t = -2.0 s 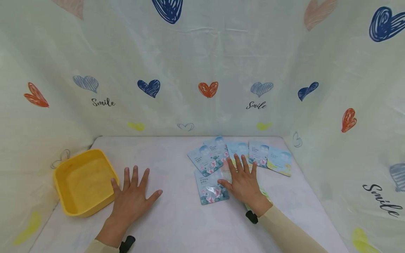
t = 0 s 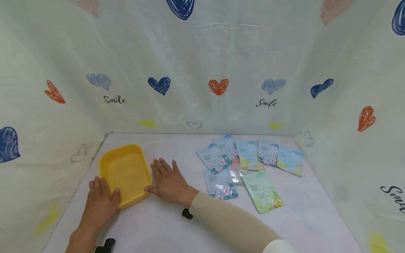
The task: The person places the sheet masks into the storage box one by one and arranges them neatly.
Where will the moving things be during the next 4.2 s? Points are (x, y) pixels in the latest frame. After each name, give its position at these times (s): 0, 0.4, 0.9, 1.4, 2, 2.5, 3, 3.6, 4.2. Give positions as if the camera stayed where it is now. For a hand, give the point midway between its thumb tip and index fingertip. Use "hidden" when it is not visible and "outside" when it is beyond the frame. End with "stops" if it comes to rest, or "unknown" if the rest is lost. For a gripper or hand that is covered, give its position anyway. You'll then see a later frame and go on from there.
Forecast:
yellow plastic storage box: (125, 176) (145, 176) (167, 179) (177, 182) (180, 181) stops
green sheet mask packet: (263, 192) (263, 192) (263, 192) (263, 192) (263, 192) (263, 192) (263, 192) (264, 187) (265, 183)
left hand: (103, 185) (124, 185) (147, 187) (157, 189) stops
right hand: (145, 178) (158, 178) (180, 184) (191, 189) (194, 186) (196, 186) (243, 172) (255, 178) (261, 174)

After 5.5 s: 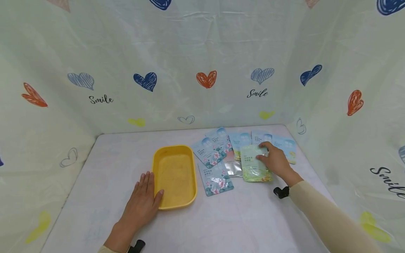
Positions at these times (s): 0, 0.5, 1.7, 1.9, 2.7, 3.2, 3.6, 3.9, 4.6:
green sheet mask packet: (256, 164) (250, 165) (227, 156) (220, 155) (177, 167) (169, 172) (170, 173) (171, 175) (173, 177)
right hand: (258, 152) (254, 155) (231, 145) (224, 143) (178, 154) (169, 159) (168, 162) (169, 163) (181, 154)

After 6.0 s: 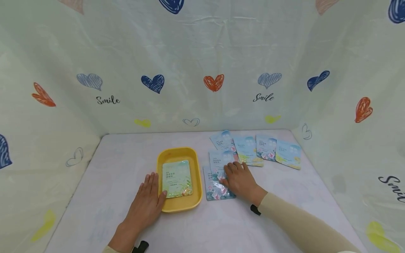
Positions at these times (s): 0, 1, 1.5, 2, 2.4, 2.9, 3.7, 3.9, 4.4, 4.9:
blue floral sheet mask packet: (221, 165) (225, 171) (225, 172) (225, 173) (224, 173) (225, 161) stops
right hand: (221, 176) (227, 163) (228, 165) (227, 165) (227, 168) (226, 152) (230, 152) stops

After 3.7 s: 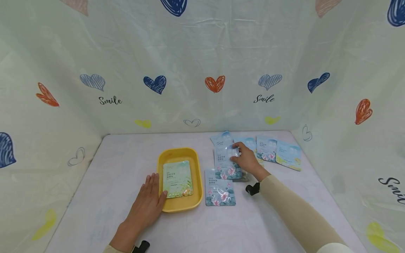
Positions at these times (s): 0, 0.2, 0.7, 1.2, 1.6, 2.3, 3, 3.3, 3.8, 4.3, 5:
blue floral sheet mask packet: (227, 162) (228, 162) (228, 163) (227, 162) (224, 156) (211, 156) (183, 169) (179, 173) (176, 177) stops
right hand: (230, 153) (230, 153) (230, 154) (231, 151) (230, 146) (215, 145) (185, 157) (179, 162) (174, 166) (175, 166) (214, 167)

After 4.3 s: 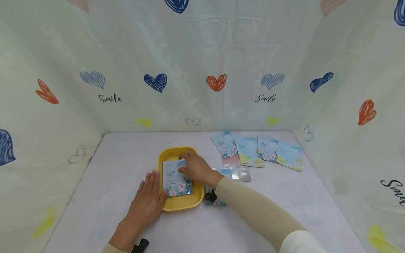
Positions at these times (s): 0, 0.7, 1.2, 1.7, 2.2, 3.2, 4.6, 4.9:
blue floral sheet mask packet: (219, 188) (219, 188) (221, 182) (224, 176) (223, 176) (223, 172) (225, 168) (224, 162)
right hand: (176, 165) (214, 167) (219, 171) (226, 167) (225, 169) (224, 158) (227, 158) (228, 154)

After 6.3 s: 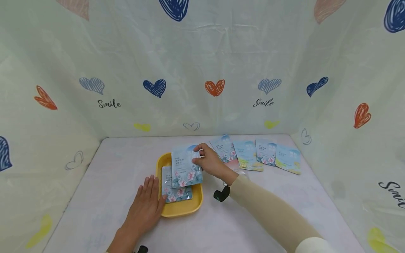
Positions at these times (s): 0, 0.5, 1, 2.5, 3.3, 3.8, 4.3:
blue floral sheet mask packet: (187, 167) (175, 176) (175, 179) (177, 183) stops
pink and silver sheet mask packet: (235, 171) (235, 171) (235, 171) (235, 172) (230, 182) (228, 187) (227, 186)
right hand: (190, 156) (178, 165) (176, 171) (231, 170) (225, 190) (225, 181) (220, 180)

